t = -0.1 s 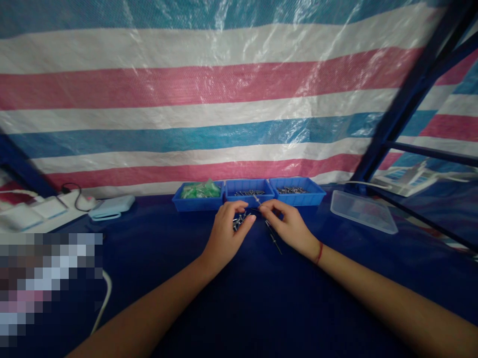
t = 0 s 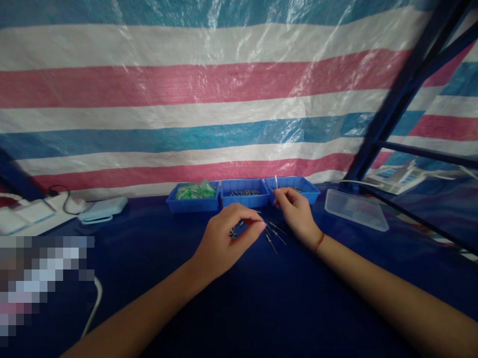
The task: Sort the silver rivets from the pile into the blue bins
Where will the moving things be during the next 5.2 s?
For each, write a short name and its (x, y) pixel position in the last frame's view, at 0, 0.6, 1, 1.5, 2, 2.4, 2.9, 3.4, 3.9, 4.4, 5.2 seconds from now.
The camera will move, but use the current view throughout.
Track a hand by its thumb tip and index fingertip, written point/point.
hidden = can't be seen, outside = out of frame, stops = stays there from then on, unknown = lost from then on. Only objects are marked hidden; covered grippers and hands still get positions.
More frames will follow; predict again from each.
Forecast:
silver rivet: hidden hidden hidden hidden hidden hidden hidden (242, 236) (250, 220) (248, 221) hidden
right hand: (276, 190)/(275, 200) (284, 188)/(281, 195) (276, 194)/(272, 201) (260, 214)/(257, 214) (255, 223)/(250, 214) (267, 221)/(260, 217) (263, 226)/(255, 226) (251, 234)/(248, 236) (255, 220)/(252, 224) (253, 225)/(250, 226) (274, 199)/(271, 202)

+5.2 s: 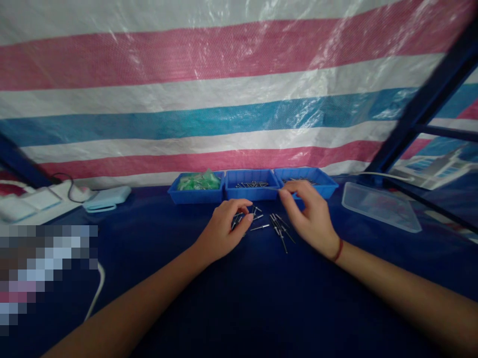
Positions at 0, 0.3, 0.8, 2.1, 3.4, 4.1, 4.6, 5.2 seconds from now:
left hand: (251, 217)/(254, 209) (259, 233)/(259, 224) (253, 222)/(254, 224) (253, 218)/(254, 218) (249, 223)/(251, 221) (251, 223)/(251, 209) (254, 217)/(254, 215) (255, 218)/(255, 219)
right hand: (285, 193)/(282, 196) (301, 180)/(306, 174) (264, 224)/(261, 219) (265, 221)/(260, 224) (276, 205)/(271, 203) (266, 218)/(264, 219) (263, 216)/(262, 219) (261, 225)/(256, 227)

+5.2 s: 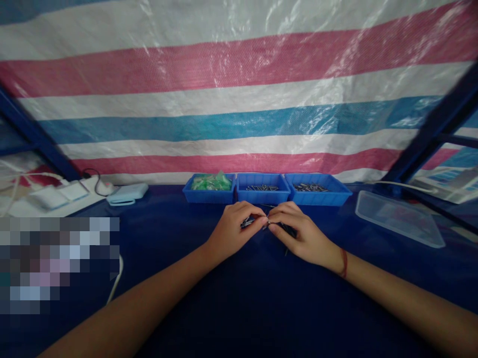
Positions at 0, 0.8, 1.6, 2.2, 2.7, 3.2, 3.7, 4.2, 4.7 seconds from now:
silver rivet: (267, 222) (273, 212) hidden hidden hidden hidden hidden hidden hidden
silver rivet: hidden hidden (269, 223) (270, 219) (270, 219) (265, 215) (314, 176) hidden hidden
left hand: (266, 219)/(265, 220) (261, 218)/(264, 209) (261, 219)/(262, 221) (265, 221)/(269, 220) (268, 225)/(271, 223) (264, 219)/(267, 217) (263, 225)/(263, 218) (261, 223)/(261, 227) (268, 224)/(268, 219)
right hand: (271, 227)/(266, 228) (284, 212)/(282, 213) (287, 208)/(283, 207) (273, 218)/(273, 220) (273, 219)/(273, 222) (276, 220)/(271, 219) (313, 183)/(312, 187) (274, 224)/(271, 222) (272, 222)/(267, 223)

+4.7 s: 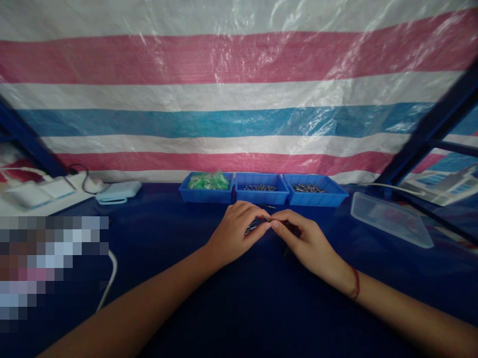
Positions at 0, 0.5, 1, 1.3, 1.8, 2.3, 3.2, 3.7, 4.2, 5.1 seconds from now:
silver rivet: hidden hidden hidden hidden (254, 221) (265, 221) (267, 221) (271, 218) hidden hidden
left hand: (269, 225)/(269, 220) (267, 222)/(270, 221) (266, 221)/(268, 223) (260, 220)/(261, 208) (253, 225)/(251, 221) (262, 222)/(263, 222) (265, 220)/(267, 220) (264, 221)/(266, 222) (256, 221)/(259, 213) (259, 220)/(260, 221)
right hand: (273, 223)/(268, 224) (271, 229)/(267, 228) (277, 224)/(274, 225) (311, 186)/(309, 185) (293, 202)/(292, 191) (274, 227)/(267, 219) (272, 228)/(267, 228) (278, 223)/(274, 222) (313, 185)/(315, 183) unknown

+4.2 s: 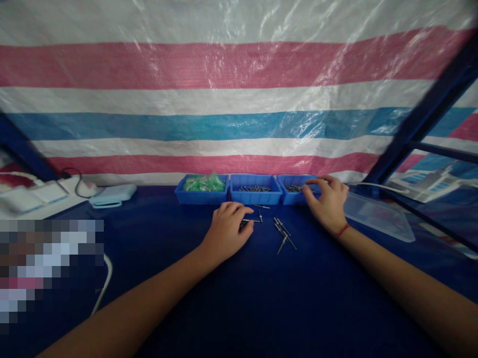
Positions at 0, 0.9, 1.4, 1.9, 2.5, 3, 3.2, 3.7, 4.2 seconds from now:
silver rivet: (252, 221) (259, 222) (257, 218) (259, 213) (260, 218) (258, 217) (278, 186) hidden hidden
silver rivet: hidden hidden hidden hidden hidden hidden hidden (247, 223) (259, 221)
left hand: (250, 221)/(252, 213) (253, 220)/(254, 221) (251, 217)/(253, 217) (254, 216)/(255, 217) (258, 222)/(259, 221) (255, 220)/(254, 216) (251, 215)/(251, 202) (247, 225)/(248, 219) (257, 224)/(259, 221)

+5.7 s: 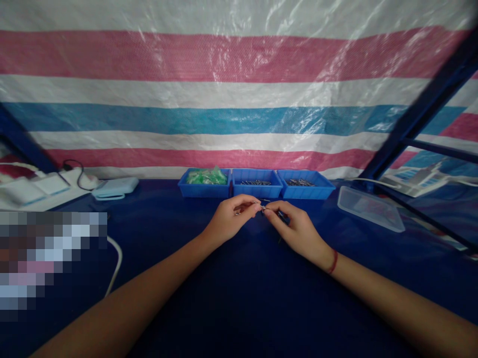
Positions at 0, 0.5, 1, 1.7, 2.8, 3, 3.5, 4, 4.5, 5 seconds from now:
silver rivet: hidden hidden hidden (264, 208) (268, 206) (265, 206) (304, 169) hidden hidden hidden
silver rivet: hidden hidden hidden hidden hidden hidden (250, 219) (253, 218) (264, 215) (264, 211)
left hand: (260, 208)/(261, 205) (261, 210)/(265, 208) (246, 213)/(245, 209) (261, 208)/(262, 207) (268, 213)/(270, 210) (264, 210)/(264, 206) (260, 212)/(264, 201) (251, 217)/(251, 219) (258, 215)/(261, 216) (260, 208)/(262, 209)
right hand: (267, 212)/(262, 214) (274, 209)/(277, 217) (310, 178)/(314, 176) (264, 222)/(263, 216) (272, 209)/(269, 207) (273, 208)/(270, 205) (304, 178)/(304, 185) (279, 201)/(280, 210) (269, 216)/(264, 219) (267, 212)/(264, 217)

